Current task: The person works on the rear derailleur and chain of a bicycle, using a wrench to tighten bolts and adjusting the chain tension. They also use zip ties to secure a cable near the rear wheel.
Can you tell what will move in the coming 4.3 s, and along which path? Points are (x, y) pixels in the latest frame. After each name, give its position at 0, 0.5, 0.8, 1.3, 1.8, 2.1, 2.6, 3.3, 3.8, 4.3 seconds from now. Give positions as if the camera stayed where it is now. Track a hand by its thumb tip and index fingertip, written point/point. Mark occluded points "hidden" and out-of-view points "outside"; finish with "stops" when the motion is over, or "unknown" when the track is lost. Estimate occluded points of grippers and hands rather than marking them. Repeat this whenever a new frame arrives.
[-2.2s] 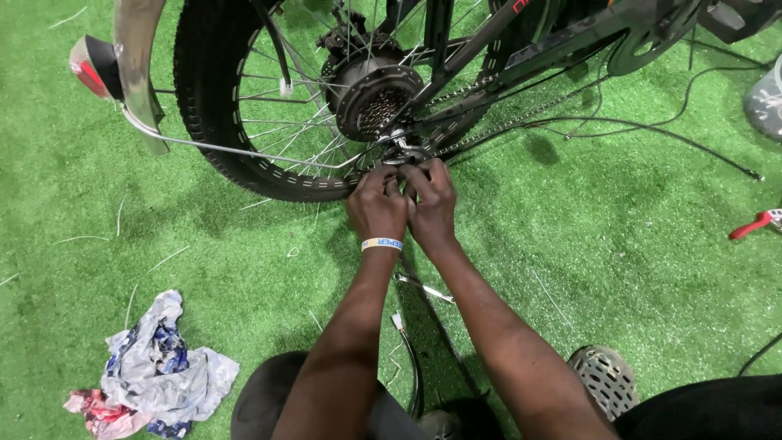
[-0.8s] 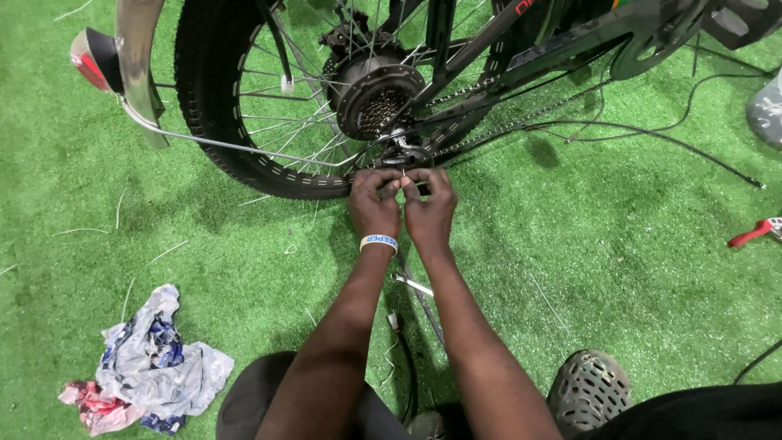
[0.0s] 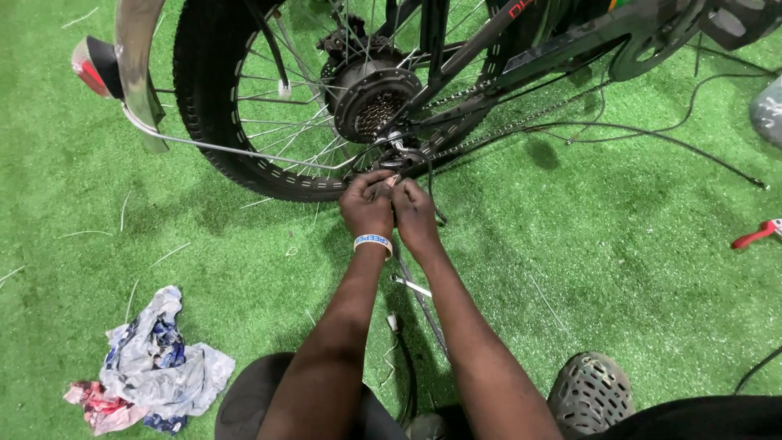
short black cable with metal tip: (430, 181) (419, 172) (416, 168) (422, 161) (420, 188) (420, 190) (424, 175) (431, 170) (458, 164) (469, 117)
left hand: (385, 185)/(387, 172) (362, 187)/(364, 179) (337, 175)/(339, 177) (339, 188)/(330, 196) (367, 148)/(369, 146) (368, 142)/(368, 141) (371, 142)/(368, 142) (360, 118)/(357, 114) (370, 148)/(368, 145) (404, 141)/(397, 135)
right hand: (394, 192)/(392, 204) (412, 184)/(409, 187) (416, 180)/(421, 174) (428, 160)/(435, 149) (429, 155)/(424, 143) (419, 156)/(416, 145) (445, 149)/(446, 139) (452, 156)/(427, 175) (482, 178)/(486, 184) (502, 129)/(521, 128)

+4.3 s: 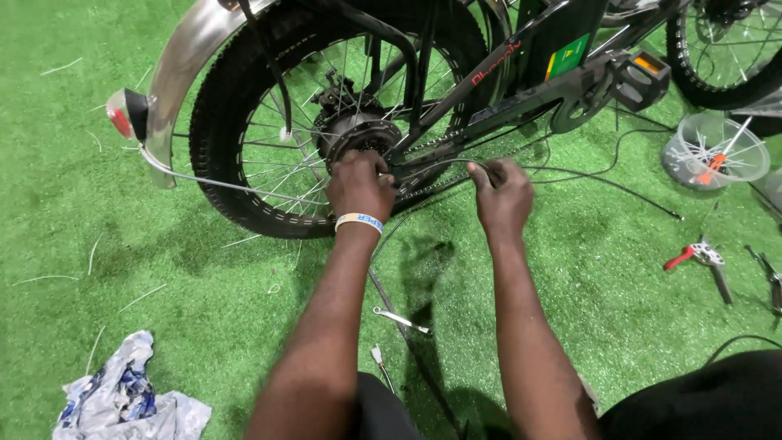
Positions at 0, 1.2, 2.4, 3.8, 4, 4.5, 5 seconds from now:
short black cable with metal tip: (442, 161) (504, 163) (446, 228) hidden hidden hidden (400, 217)
silver wrench: (402, 320) (402, 320) (454, 294) (585, 257) (589, 256) (540, 216) (507, 239)
clear plastic tub with zip ties and orange screwdriver: (714, 153) (714, 153) (714, 153) (754, 122) (749, 129) (642, 198) (552, 255)
left hand: (387, 181)/(382, 176) (517, 154)/(521, 153) (465, 212)/(475, 196) (570, 261)/(566, 265) (568, 263)/(565, 267) (491, 220)/(488, 227) (437, 251)/(436, 255)
right hand: (470, 171)/(486, 171) (557, 142)/(548, 144) (480, 293)/(474, 295) (679, 164)/(691, 165) (689, 170)/(685, 173) (630, 264)/(626, 253) (509, 253)/(498, 243)

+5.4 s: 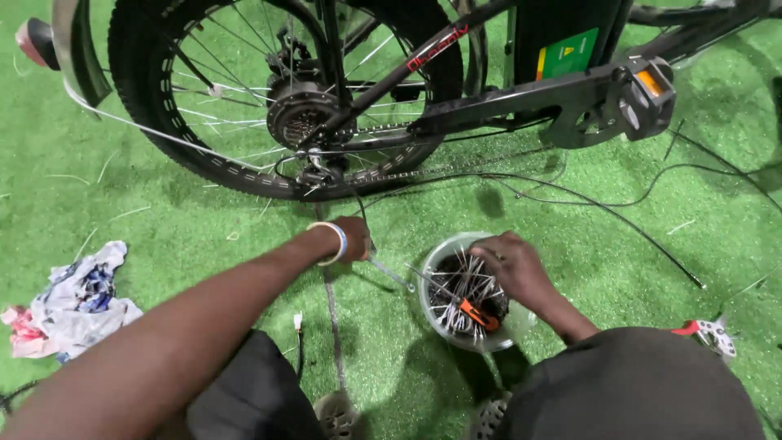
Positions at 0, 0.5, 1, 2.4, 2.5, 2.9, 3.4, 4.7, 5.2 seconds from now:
short black cable with metal tip: (359, 202) (373, 194) (393, 169) (446, 159) (445, 156) (447, 152) (446, 161) (437, 156) (438, 158)
silver wrench: (390, 271) (376, 285) stops
clear plastic tub with zip ties and orange screwdriver: (477, 291) (491, 283) stops
white zip tie: hidden (398, 188) (391, 217) (415, 145) (414, 149) (413, 152) (410, 156) (417, 160) (423, 173)
left hand: (363, 257)/(359, 258) (375, 182)/(369, 196) (367, 142)/(386, 148) (398, 143)/(392, 147) (398, 141)/(397, 147) (399, 138)/(398, 145) (398, 155)/(395, 166) (402, 156)/(394, 158) (402, 146)/(393, 154)
right hand: (478, 252)/(469, 246) (410, 193)/(403, 202) (416, 142)/(413, 153) (414, 152)/(406, 144) (415, 157)/(409, 145) (416, 154)/(411, 145) (414, 171)/(417, 157) (445, 139)/(445, 142) (446, 198)/(444, 199)

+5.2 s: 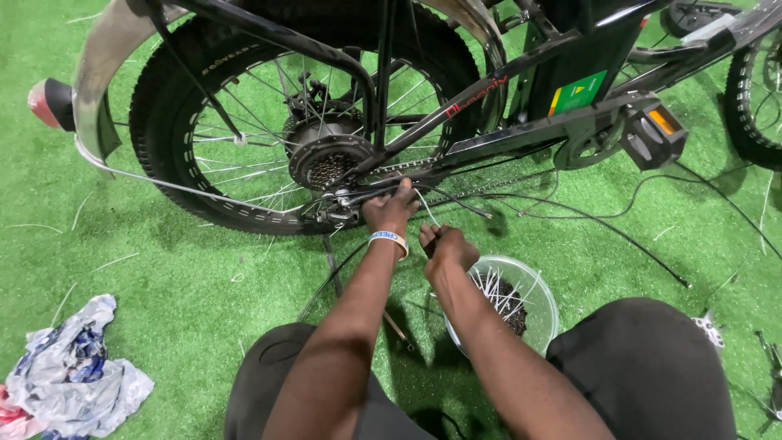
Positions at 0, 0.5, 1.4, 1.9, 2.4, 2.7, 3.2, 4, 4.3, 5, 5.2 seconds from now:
short black cable with metal tip: (440, 192) (430, 192) (416, 181) (424, 187) (426, 184) (429, 185) (428, 184) (435, 192) stops
white zip tie: (426, 207) (416, 176) (423, 191) (415, 183) (410, 179) (409, 179) (407, 177) (416, 184) stops
left hand: (408, 185)/(397, 191) (402, 186)/(388, 195) (402, 194)/(390, 197) (410, 186)/(398, 195) (412, 183)/(410, 182) (412, 191)/(413, 182) (412, 185)/(410, 178) (418, 182)/(412, 176) (420, 186)/(417, 178) (416, 187)/(414, 180) (419, 187)/(410, 186)
right hand: (451, 230)/(449, 230) (405, 181)/(409, 170) (422, 178)/(420, 174) (428, 188)/(425, 186) (421, 191)/(422, 190) (423, 194)/(427, 188) (431, 191)/(434, 187) (425, 199)/(424, 195) stops

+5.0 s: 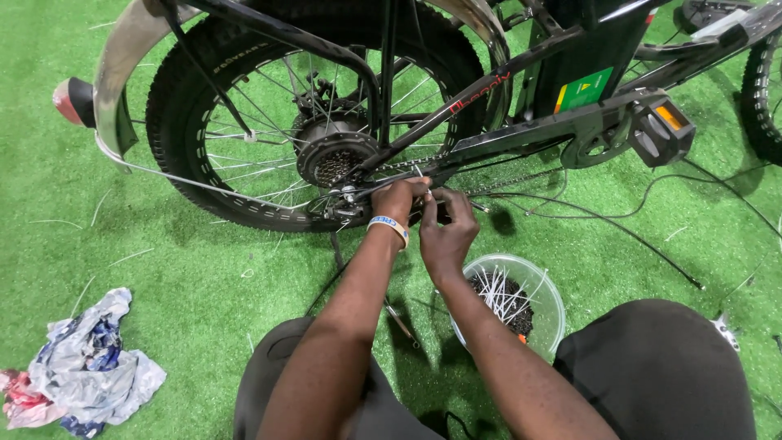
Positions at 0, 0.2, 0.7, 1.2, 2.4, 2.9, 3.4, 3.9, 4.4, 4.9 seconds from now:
short black cable with metal tip: (442, 191) (443, 189) (442, 189) (447, 190) (444, 188) (445, 181) (444, 168) stops
white zip tie: (423, 178) (423, 178) (422, 175) (426, 178) (421, 176) (430, 184) (431, 183) (430, 164) stops
left hand: (423, 185)/(421, 178) (426, 185)/(417, 184) (427, 189)/(423, 184) (423, 182)/(418, 185) (416, 185)/(405, 189) (406, 178)/(402, 175) (404, 183)/(401, 181) (403, 180)/(403, 180) (403, 179)/(402, 182) (403, 176)/(394, 182)
right hand: (433, 199)/(432, 197) (434, 197)/(435, 195) (437, 198)/(438, 192) (436, 197)/(427, 207) (434, 176)/(429, 189) (464, 179)/(433, 187) (456, 166)/(459, 165) (454, 161)/(459, 172) (456, 164)/(458, 171) (458, 164)/(455, 160)

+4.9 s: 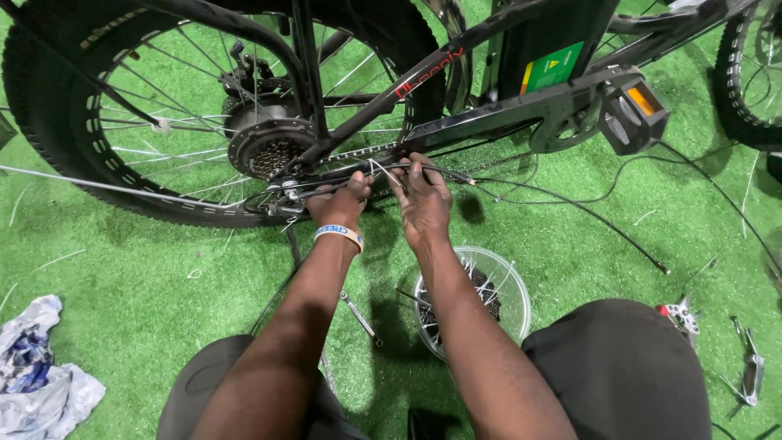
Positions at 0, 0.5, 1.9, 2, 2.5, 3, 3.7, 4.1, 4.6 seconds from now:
short black cable with metal tip: (406, 165) (419, 158) (404, 166) (404, 165) (387, 174) (401, 186) (410, 187) (409, 181) (419, 189)
white zip tie: (384, 171) (382, 167) (382, 167) (382, 167) (375, 168) (373, 184) (367, 181) (367, 181) (360, 185)
right hand: (418, 163)/(417, 157) (461, 158)/(461, 161) (452, 164)/(447, 162) (451, 166)/(446, 166) (389, 153)/(385, 171) (388, 203)/(382, 207) (374, 201)/(370, 205) (380, 191)/(368, 201) (372, 192)/(359, 192)

